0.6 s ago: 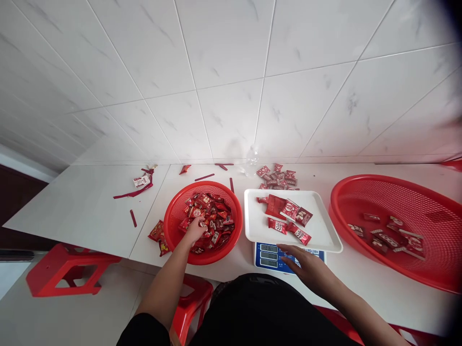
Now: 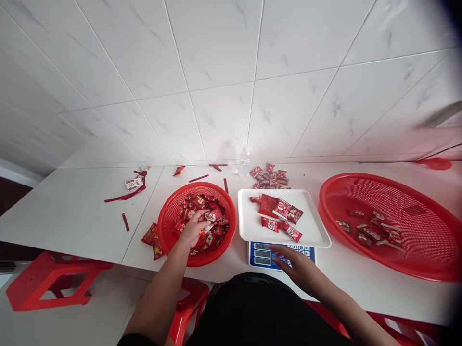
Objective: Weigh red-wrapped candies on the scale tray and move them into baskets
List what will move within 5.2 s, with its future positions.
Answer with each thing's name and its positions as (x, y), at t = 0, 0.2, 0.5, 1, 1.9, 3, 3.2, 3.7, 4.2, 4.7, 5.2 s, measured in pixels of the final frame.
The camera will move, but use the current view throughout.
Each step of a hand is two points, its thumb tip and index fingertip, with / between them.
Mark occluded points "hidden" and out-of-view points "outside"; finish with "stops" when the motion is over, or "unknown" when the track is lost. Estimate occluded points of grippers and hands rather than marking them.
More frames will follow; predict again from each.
maroon packet with white lettering: (210, 218) (235, 222) (266, 237) (283, 245) (301, 293) (300, 304) (306, 301) (310, 286) (287, 247) (259, 245) hidden
white candy with fruit picture: hidden hidden (252, 249) (255, 245) (278, 258) (280, 275) (286, 272) (301, 253) (257, 222) hidden hidden
small red candy with gold print: hidden hidden (237, 258) (237, 266) (246, 261) (253, 273) (259, 285) (253, 266) (241, 252) hidden hidden
left hand: (212, 221)/(210, 212) (231, 229)/(230, 217) (255, 252)/(259, 224) (256, 253)/(251, 211) (271, 261)/(278, 254) (282, 278)/(283, 239) (267, 250)/(275, 221) (260, 264)/(261, 211) (252, 223)/(255, 223) (254, 238)/(254, 250) (204, 225)/(201, 219)
right hand: (273, 256)/(266, 248) (264, 255)/(256, 245) (265, 238)/(258, 240) (278, 248)/(270, 247) (303, 271)/(291, 283) (287, 292)/(308, 308) (296, 279)/(299, 293) (311, 262)/(312, 278) (300, 249)/(278, 237) (264, 253)/(257, 242) (273, 257)/(268, 246)

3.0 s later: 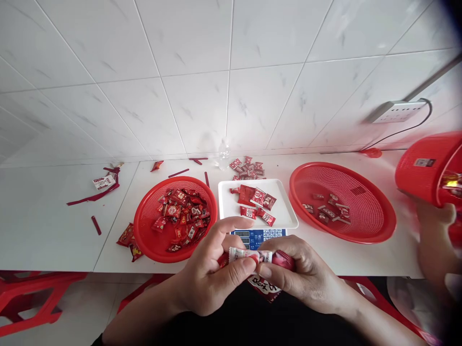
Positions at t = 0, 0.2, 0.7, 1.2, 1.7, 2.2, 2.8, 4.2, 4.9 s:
maroon packet with white lettering: (267, 281) (272, 276) (276, 263) (258, 230) (235, 233) hidden hidden hidden hidden
white candy with fruit picture: (250, 257) (255, 254) (269, 234) (230, 210) hidden hidden hidden hidden hidden
small red candy with gold print: (224, 259) (230, 269) (224, 252) (215, 241) hidden hidden hidden hidden hidden
left hand: (251, 259)/(252, 223) (237, 235)/(246, 207) (232, 250)/(232, 198) (225, 211)/(228, 212) (231, 227)/(232, 238) (185, 220)/(182, 214) (166, 207)/(167, 208) (189, 208)/(189, 210) (206, 223)/(199, 210)
right hand: (255, 272)/(275, 283) (264, 259)/(267, 271) (277, 241)/(278, 255) (268, 230)/(250, 222) (240, 240)/(235, 230) (249, 242)/(245, 233) (246, 240)/(241, 233) (246, 242)/(241, 235) (268, 221)/(266, 211)

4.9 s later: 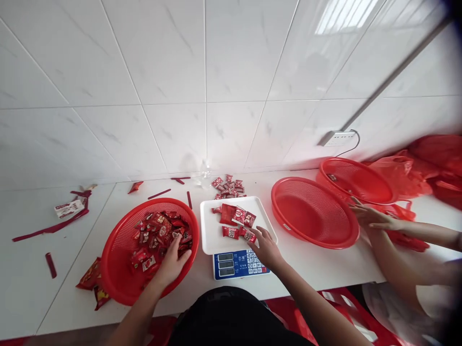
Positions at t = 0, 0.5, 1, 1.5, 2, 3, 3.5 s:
long red and white candy: (248, 235) (260, 219) (298, 209) (298, 209) (298, 209) hidden hidden
red candy with white label: (230, 232) (230, 232) (230, 232) (230, 232) (230, 232) (229, 229) (287, 209)
red and white candy packet: (239, 216) (239, 216) (239, 213) (260, 207) (279, 201) stops
dark red candy packet: (249, 219) (249, 219) (249, 219) (249, 219) (244, 215) (293, 214) (293, 214)
left hand: (187, 250)/(180, 234) (194, 260)/(192, 242) stops
right hand: (250, 242)/(248, 230) (265, 224)/(262, 218) (244, 226)/(242, 214) (283, 213)/(283, 205) (239, 227)/(236, 215) (228, 236)/(223, 225) (277, 205)/(276, 203)

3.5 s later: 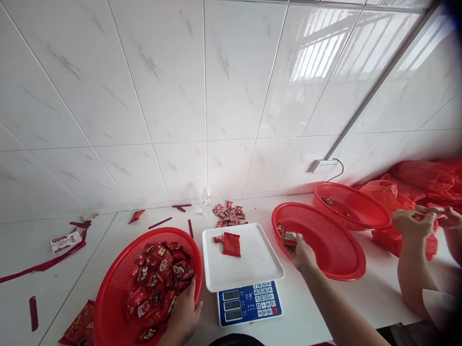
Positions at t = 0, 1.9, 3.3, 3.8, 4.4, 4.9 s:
white plastic tray: (241, 256) (223, 256) (212, 260) stops
round red basket: (148, 291) (132, 272) stops
plain red pouch and small candy: (231, 244) (231, 244) (192, 232) (206, 217) hidden hidden
left hand: (197, 302)/(195, 277) (192, 281)/(188, 276) (178, 274)/(180, 272) (159, 271)/(162, 266) (162, 288)/(158, 273) (151, 277)/(151, 282)
right hand: (279, 233)/(278, 231) (245, 256)/(244, 265) (190, 256)/(190, 242) (226, 241)/(224, 240) (309, 230)/(296, 225) (227, 253)/(229, 249)

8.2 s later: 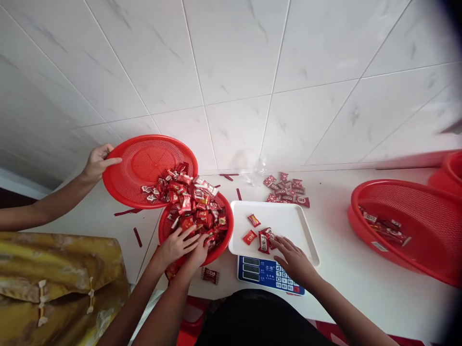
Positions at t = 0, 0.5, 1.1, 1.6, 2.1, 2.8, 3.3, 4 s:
red and white candy packet: hidden hidden hidden hidden (212, 225) (238, 228) (272, 241) (265, 219)
left hand: (183, 240)/(199, 242) (200, 234)/(199, 228) (219, 222)/(218, 210) (214, 232)/(215, 225) (215, 227)/(214, 221) (237, 231)/(231, 229) (247, 247)/(247, 238) (266, 263)/(267, 244)
right hand: (275, 255)/(268, 240) (275, 255)/(269, 240) (275, 255)/(269, 239) (275, 255)/(269, 239) (275, 255)/(269, 240) (267, 247)/(263, 236) (278, 239)/(276, 246) (276, 253)/(266, 240)

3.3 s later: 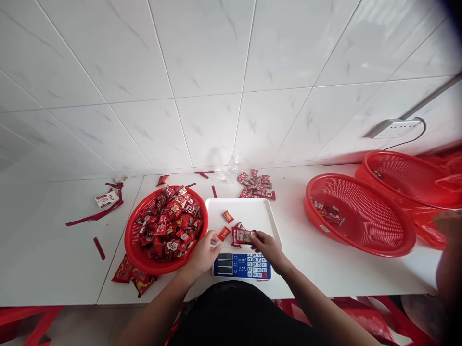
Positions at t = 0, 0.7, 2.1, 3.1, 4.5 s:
red and white candy packet: (243, 236) (238, 215) stops
red candy with round emblem: hidden hidden (180, 238) (228, 251) (230, 250)
left hand: (221, 245)/(220, 236) (238, 257)/(239, 239) (184, 237)/(183, 238) (221, 250)/(218, 247) (155, 245)/(158, 237)
right hand: (249, 233)/(247, 240) (247, 247)/(239, 235) (251, 242)/(248, 234) (231, 252)/(236, 262) (232, 251)/(235, 261)

